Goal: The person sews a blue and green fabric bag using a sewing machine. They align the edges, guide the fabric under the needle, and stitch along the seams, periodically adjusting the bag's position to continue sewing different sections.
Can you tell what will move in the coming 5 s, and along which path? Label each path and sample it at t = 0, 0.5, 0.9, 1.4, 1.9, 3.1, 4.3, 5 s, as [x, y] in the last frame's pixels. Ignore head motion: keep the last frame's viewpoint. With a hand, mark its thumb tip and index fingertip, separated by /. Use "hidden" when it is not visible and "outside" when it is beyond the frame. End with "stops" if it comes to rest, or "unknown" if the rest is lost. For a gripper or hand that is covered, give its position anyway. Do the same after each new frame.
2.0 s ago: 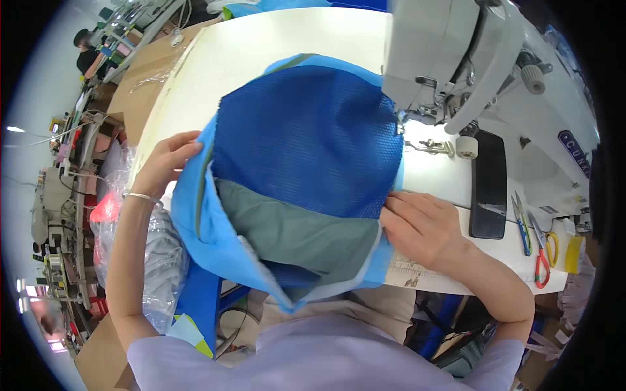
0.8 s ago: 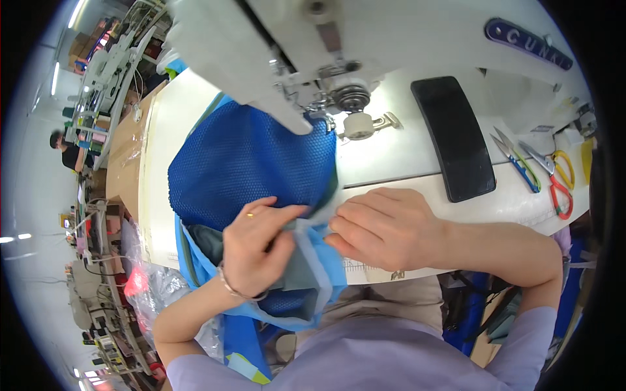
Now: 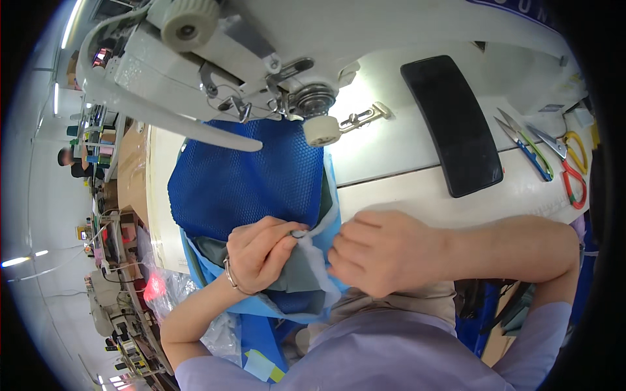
blue and green fabric bag: [256, 220] [256, 216] [255, 213] [255, 209] [259, 205] [257, 223] [255, 218] [257, 228]
left hand: [295, 237]/[300, 224] [295, 232]/[307, 214] [303, 212]/[324, 184] [310, 214]/[332, 183] [304, 163]/[325, 143] [275, 213]/[285, 200] [294, 186]/[314, 165] [312, 148]/[300, 139]
right hand: [352, 264]/[353, 251] [347, 233]/[342, 220] [358, 238]/[349, 226] [366, 235]/[349, 223] [356, 198]/[343, 179] [339, 307]/[318, 265] [343, 260]/[339, 239] [333, 263]/[327, 245]

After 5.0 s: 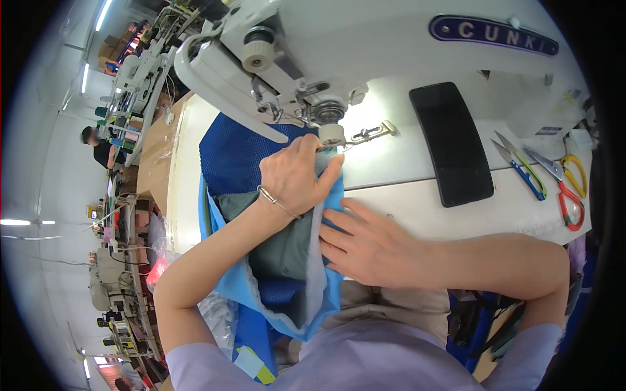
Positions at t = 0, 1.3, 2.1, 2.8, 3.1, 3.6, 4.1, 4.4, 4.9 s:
blue and green fabric bag: [271, 220] [272, 216] [273, 207] [272, 201] [273, 199] [274, 203] [255, 226] [276, 226] [260, 242]
left hand: [328, 156]/[318, 148] [322, 175]/[333, 157] [320, 173]/[326, 163] [315, 199]/[337, 180] [317, 189]/[335, 174] [301, 174]/[316, 158] [189, 225]/[197, 226] [225, 257]/[230, 262] [254, 191]/[256, 194]
right hand: [334, 260]/[331, 243] [343, 260]/[339, 249] [351, 175]/[348, 169] [370, 194]/[357, 176] [368, 189]/[354, 169] [367, 182]/[350, 165] [284, 329]/[297, 294] [272, 360]/[269, 350] [295, 390]/[282, 377]

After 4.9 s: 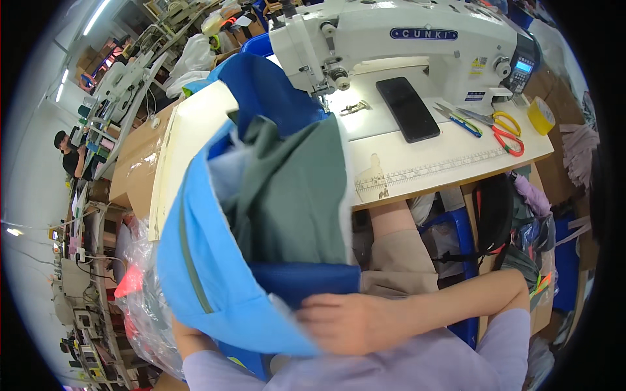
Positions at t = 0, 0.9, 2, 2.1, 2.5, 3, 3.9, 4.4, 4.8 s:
blue and green fabric bag: [266, 200] [271, 188] [280, 177] [279, 179] [281, 172] [279, 180] [278, 194] [284, 176] [277, 175]
left hand: [249, 174]/[249, 180] [259, 124]/[255, 124] [315, 193]/[318, 190] [319, 214]/[322, 209] [324, 264]/[323, 260] [327, 283]/[314, 268] [323, 325]/[320, 319] [300, 209]/[297, 205] [281, 131]/[270, 110]
right hand: [323, 347]/[306, 333] [308, 284]/[312, 290] [331, 269]/[320, 281] [327, 277]/[319, 283] [334, 276]/[334, 268] [331, 266]/[326, 267] [341, 303]/[335, 287] [337, 277]/[332, 266] [332, 278]/[323, 266]

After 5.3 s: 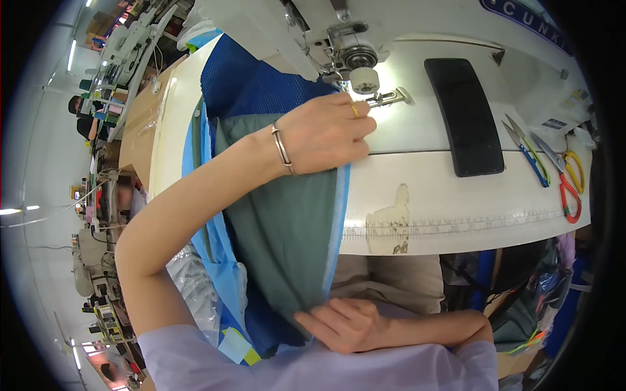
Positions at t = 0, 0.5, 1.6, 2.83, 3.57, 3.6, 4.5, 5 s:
blue and green fabric bag: [269, 186] [275, 188] [274, 194] [270, 178] [271, 171] [271, 171] [273, 179] [271, 181]
left hand: [345, 154]/[346, 152] [299, 198]/[328, 192] [346, 283]/[350, 276] [332, 146]/[348, 120] [332, 143]/[350, 118] [331, 143]/[350, 118] [198, 186]/[184, 168] [217, 121]/[206, 91]
right hand: [317, 320]/[308, 312] [330, 318]/[324, 313] [341, 335]/[329, 325] [340, 321]/[324, 311] [347, 310]/[331, 301] [347, 310]/[331, 300] [346, 304]/[337, 294] [344, 300]/[338, 290]

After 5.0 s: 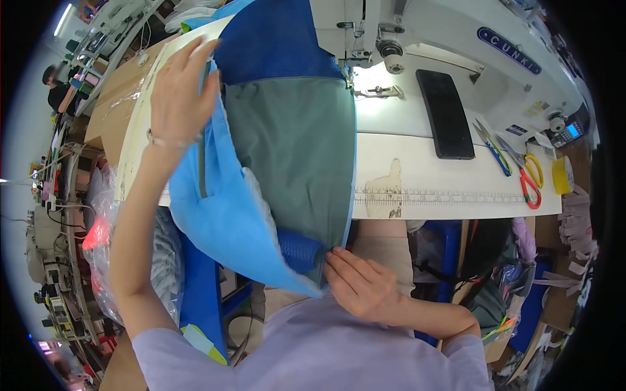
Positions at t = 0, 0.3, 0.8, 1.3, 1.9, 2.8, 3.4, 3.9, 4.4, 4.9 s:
blue and green fabric bag: [272, 147] [265, 153] [264, 142] [255, 126] [257, 112] [237, 133] [270, 145] [269, 147] [271, 154] [264, 145]
left hand: [219, 87]/[217, 55] [315, 207]/[343, 184] [326, 215]/[349, 194] [331, 176]/[349, 160] [321, 123]/[347, 113] [280, 211]/[313, 216] [146, 157]/[171, 125] [302, 140]/[322, 117] [341, 126]/[342, 124] [335, 210]/[348, 211]
right hand: [333, 276]/[328, 264] [333, 279]/[332, 269] [338, 278]/[337, 271] [346, 251]/[334, 236] [350, 206]/[352, 183] [250, 172]/[254, 157] [292, 308]/[287, 300] [304, 318]/[306, 315] [313, 343]/[298, 334] [306, 327]/[307, 320]

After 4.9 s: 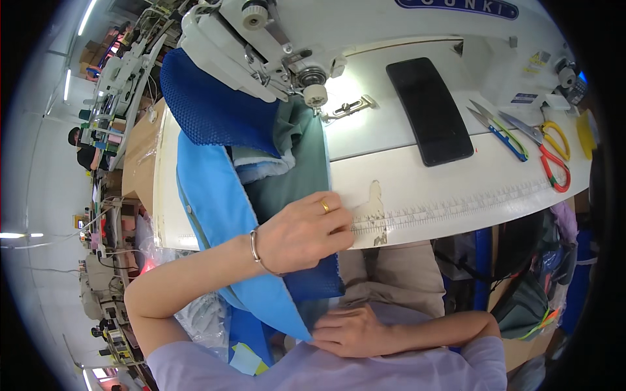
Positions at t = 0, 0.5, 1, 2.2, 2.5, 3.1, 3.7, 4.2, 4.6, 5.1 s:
blue and green fabric bag: [254, 191] [257, 199] [257, 192] [254, 170] [256, 165] [257, 181] [260, 184] [261, 185] [260, 184] [255, 178]
left hand: [329, 239]/[338, 240] [327, 158]/[328, 154] [294, 192]/[323, 175] [308, 152]/[326, 136] [310, 182]/[322, 159] [289, 215]/[311, 191] [319, 161]/[328, 161] [308, 258]/[331, 206] [319, 236]/[330, 197] [322, 235]/[330, 192]
right hand: [315, 344]/[316, 338] [318, 357]/[309, 352] [318, 340]/[321, 337] [318, 311]/[316, 301] [318, 299]/[320, 286] [323, 323]/[323, 313] [324, 325]/[316, 316] [339, 308]/[329, 293] [336, 306]/[327, 295] [326, 310]/[314, 306]

